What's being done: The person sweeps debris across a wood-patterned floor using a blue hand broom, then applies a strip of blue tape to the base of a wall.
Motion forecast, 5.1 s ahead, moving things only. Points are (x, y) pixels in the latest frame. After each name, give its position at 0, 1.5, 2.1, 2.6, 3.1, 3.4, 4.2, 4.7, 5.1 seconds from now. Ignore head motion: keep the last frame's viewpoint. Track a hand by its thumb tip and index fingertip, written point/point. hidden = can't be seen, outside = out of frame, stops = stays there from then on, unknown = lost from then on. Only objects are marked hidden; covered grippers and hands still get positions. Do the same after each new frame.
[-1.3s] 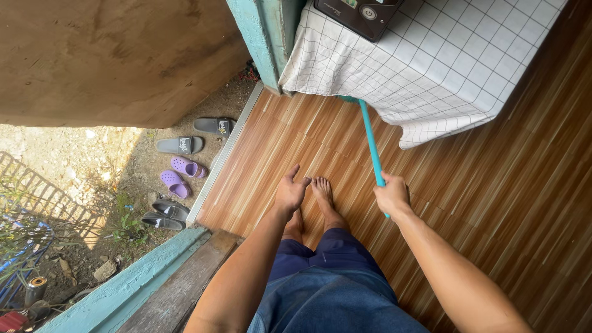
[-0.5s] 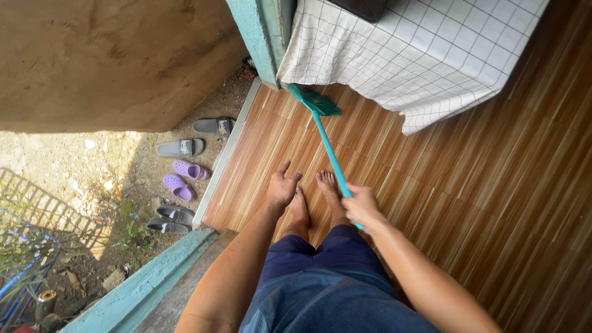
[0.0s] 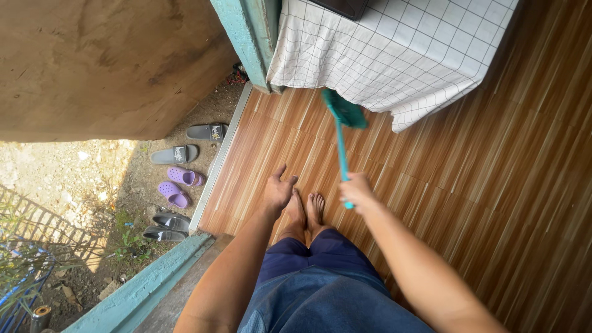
turquoise broom: (340, 141) (221, 123) (192, 169) (275, 142) (214, 170) (333, 164) (231, 173) (308, 178) (327, 187)
left hand: (295, 178)/(282, 166) (206, 150)/(200, 142) (202, 151)/(195, 142) (208, 157)/(202, 148) (215, 163)/(208, 153) (239, 158)/(233, 146) (235, 154)/(226, 141) (261, 148)/(253, 136) (288, 144)/(283, 131)
right hand: (340, 186)/(341, 183) (243, 180)/(249, 161) (226, 202)/(224, 190) (279, 192)/(284, 184) (261, 220)/(258, 201) (339, 234)/(349, 211) (269, 208)/(263, 197) (346, 218)/(342, 211) (356, 239)/(355, 226)

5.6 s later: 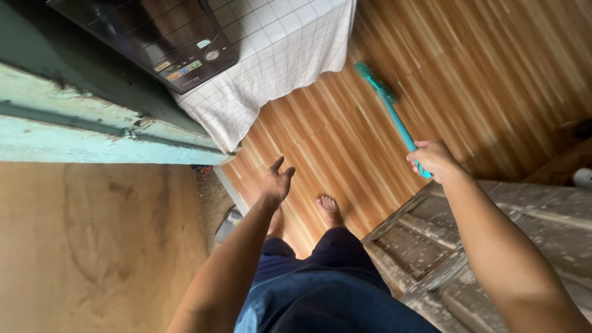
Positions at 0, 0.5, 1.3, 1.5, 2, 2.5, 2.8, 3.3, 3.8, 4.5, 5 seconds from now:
turquoise broom: (393, 116) (263, 218) (388, 136) (324, 182) (366, 139) (486, 26) (459, 18) (429, 28) outside outside outside
left hand: (292, 169)/(281, 159) (269, 180)/(258, 170) (317, 166)/(302, 156) (313, 160)/(299, 150) (314, 137)/(299, 129) (373, 92)/(353, 88) (395, 72)/(373, 71) (387, 23)/(365, 22) outside outside outside
right hand: (410, 157)/(411, 147) (307, 247)/(300, 233) (390, 176)/(392, 172) (353, 214)/(348, 211) (425, 166)/(405, 154) (491, 65)/(493, 64) (463, 55)/(466, 54) (516, 2)/(487, 16) outside outside outside

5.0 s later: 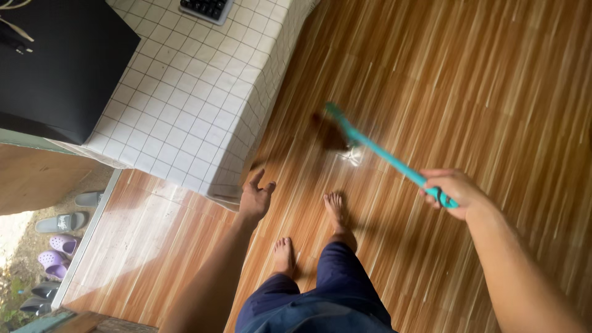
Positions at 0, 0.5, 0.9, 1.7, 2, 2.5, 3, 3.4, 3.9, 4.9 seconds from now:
turquoise broom: (381, 153) (427, 54) (360, 64) (255, 240) (243, 272) (250, 280) (143, 280) outside (121, 294) (84, 246)
left hand: (273, 183)/(260, 170) (308, 133)/(292, 126) (302, 135)/(286, 132) (252, 272)/(237, 264) (233, 312)/(218, 304) (226, 316)/(212, 310) outside outside outside outside
right hand: (423, 185)/(415, 173) (429, 77)/(432, 78) (372, 100)/(373, 92) (266, 268)/(268, 270) (288, 270)/(291, 273) (273, 279)/(277, 278) (191, 279)/(195, 280) outside (144, 278)/(148, 276) (98, 224)/(102, 223)

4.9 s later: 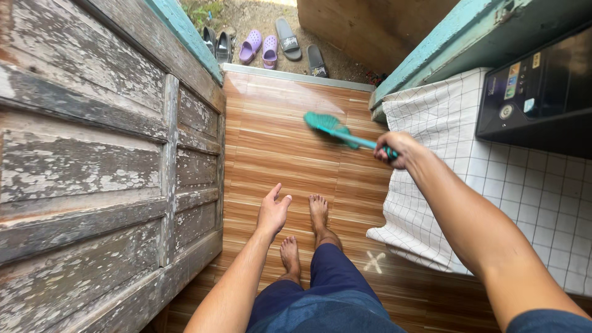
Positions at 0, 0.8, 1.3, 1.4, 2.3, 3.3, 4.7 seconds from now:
turquoise broom: (350, 138) (358, 109) (287, 159) (296, 132) (285, 59) (367, 110) (440, 297)
left hand: (290, 196)/(278, 183) (303, 169)/(290, 158) (289, 170)/(275, 162) (282, 171)/(267, 163) (279, 164)/(263, 157) (325, 140)/(315, 128) (413, 321)/(430, 329)
right hand: (377, 148)/(378, 151) (370, 162)/(371, 149) (335, 165)/(328, 165) (337, 138)/(335, 139) (295, 90)/(297, 91) (403, 177)/(401, 162) outside

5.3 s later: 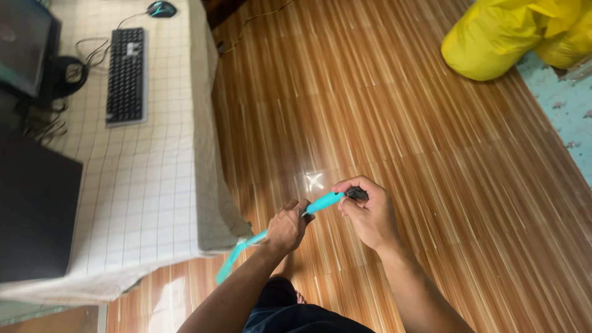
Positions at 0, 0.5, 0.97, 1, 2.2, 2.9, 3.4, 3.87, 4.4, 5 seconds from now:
turquoise broom: (278, 228) (311, 156) (351, 82) (356, 76) outside outside outside outside outside outside
left hand: (312, 215)/(306, 211) (335, 147)/(327, 142) (372, 69)/(370, 58) (376, 62)/(373, 50) outside outside outside outside outside outside
right hand: (341, 197)/(337, 190) (351, 109)/(358, 95) (375, 43)/(376, 39) (378, 36)/(380, 32) outside outside outside outside outside outside

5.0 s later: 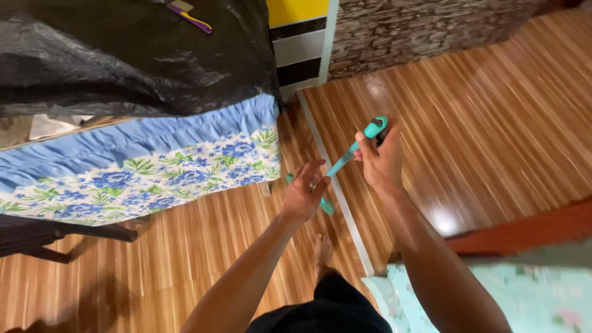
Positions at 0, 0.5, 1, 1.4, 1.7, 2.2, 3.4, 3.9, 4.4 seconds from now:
turquoise broom: (337, 166) (314, 70) (295, 38) (279, 34) (274, 48) stops
left hand: (327, 180)/(322, 163) (318, 65)/(310, 56) (302, 19)/(292, 16) (286, 1)/(274, 7) outside outside (261, 13)/(234, 13) (290, 98)/(265, 112) (308, 108)/(290, 128)
right hand: (358, 135)/(375, 126) (320, 29)/(329, 22) outside outside (265, 3)/outside (281, 15)/outside outside (279, 59)/(241, 47) (277, 66)/(235, 55)

